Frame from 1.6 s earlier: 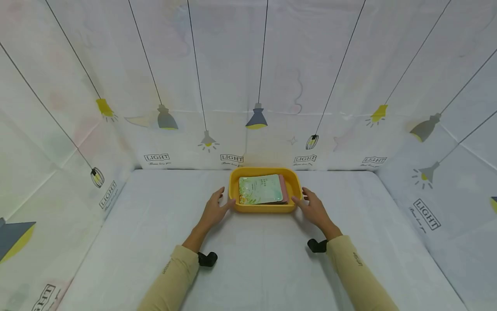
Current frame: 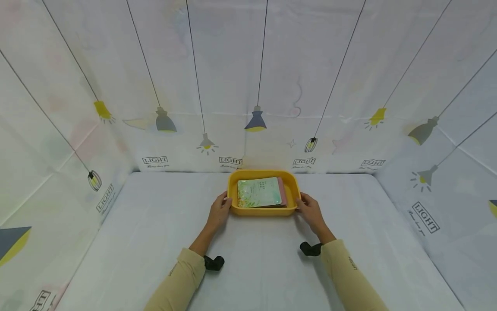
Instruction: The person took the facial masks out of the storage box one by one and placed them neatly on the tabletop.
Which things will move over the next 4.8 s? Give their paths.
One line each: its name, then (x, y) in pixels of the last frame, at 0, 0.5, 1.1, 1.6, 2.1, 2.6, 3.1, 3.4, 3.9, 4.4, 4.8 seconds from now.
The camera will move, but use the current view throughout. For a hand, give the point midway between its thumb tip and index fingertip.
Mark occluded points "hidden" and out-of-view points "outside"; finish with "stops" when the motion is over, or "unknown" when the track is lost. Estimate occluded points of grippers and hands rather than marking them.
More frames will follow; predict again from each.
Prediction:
yellow plastic storage box: (263, 194) (258, 195) (248, 195) (233, 194) (218, 195) stops
green facial mask packet: (259, 192) (253, 193) (244, 193) (229, 193) (215, 193) stops
left hand: (236, 193) (229, 195) (219, 195) (205, 195) (189, 196) stops
right hand: (302, 194) (296, 195) (285, 193) (272, 193) (258, 195) (255, 196) (255, 196) (256, 197) (262, 186) (252, 179) (242, 181)

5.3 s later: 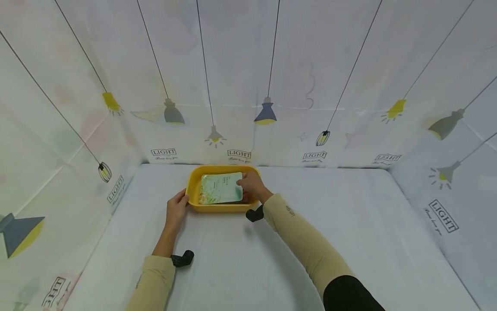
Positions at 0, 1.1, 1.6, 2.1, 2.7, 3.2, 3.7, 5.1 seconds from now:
green facial mask packet: (221, 188) (215, 189) (219, 186) (227, 180) (243, 172) (260, 168) (277, 168) (284, 184)
right hand: (245, 184) (235, 185) (240, 181) (251, 175) (267, 168) (284, 165) (301, 167) (307, 181)

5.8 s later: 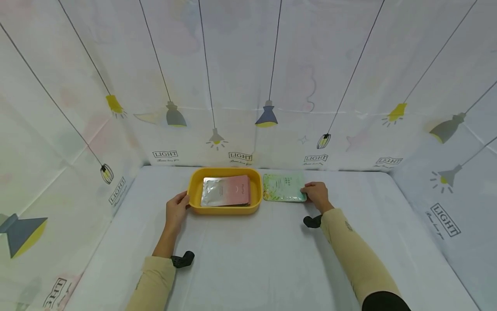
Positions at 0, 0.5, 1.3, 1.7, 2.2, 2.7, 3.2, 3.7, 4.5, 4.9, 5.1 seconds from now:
right hand: (308, 188) (310, 187) (297, 174) (284, 170) (265, 171) (254, 176) (249, 183) (248, 189) (242, 185) (245, 184) (247, 184)

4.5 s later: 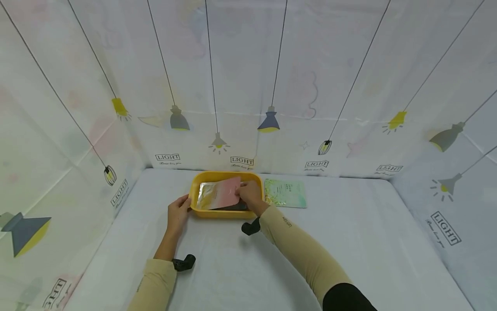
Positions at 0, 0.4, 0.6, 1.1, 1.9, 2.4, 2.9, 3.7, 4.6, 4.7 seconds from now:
pink and silver facial mask packet: (219, 194) (223, 193) (226, 193) (232, 189) (252, 177) (274, 173) (291, 175) (315, 181) (330, 192) (331, 194)
right hand: (243, 189) (246, 188) (249, 188) (255, 181) (277, 173) (299, 170) (317, 171) (340, 177) (355, 189) (356, 191)

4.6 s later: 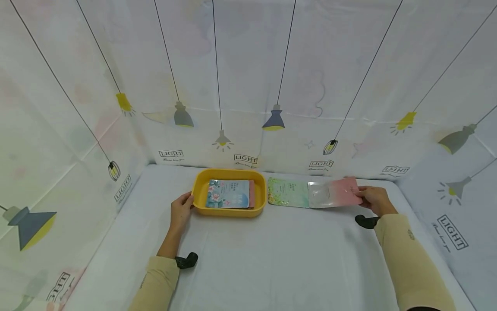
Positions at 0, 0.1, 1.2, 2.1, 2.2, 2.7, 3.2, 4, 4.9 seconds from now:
right hand: (360, 190) (361, 192) (360, 196) (336, 183) (332, 182) (317, 171) (295, 167) (265, 172) (253, 189)

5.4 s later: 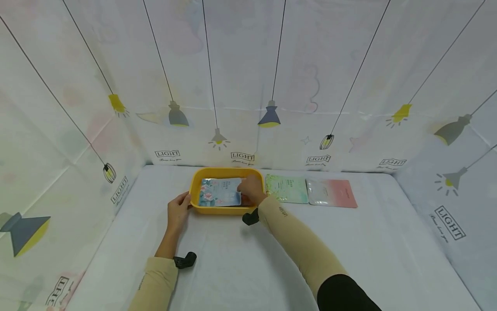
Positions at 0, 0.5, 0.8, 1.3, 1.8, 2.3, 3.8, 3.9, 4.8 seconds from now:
blue floral facial mask packet: (221, 192) (217, 190) (216, 189) (222, 180) (237, 175) (260, 179) (292, 215) (291, 217) (290, 220)
right hand: (247, 188) (239, 185) (238, 183) (245, 174) (261, 171) (286, 176) (315, 212) (315, 213) (319, 217)

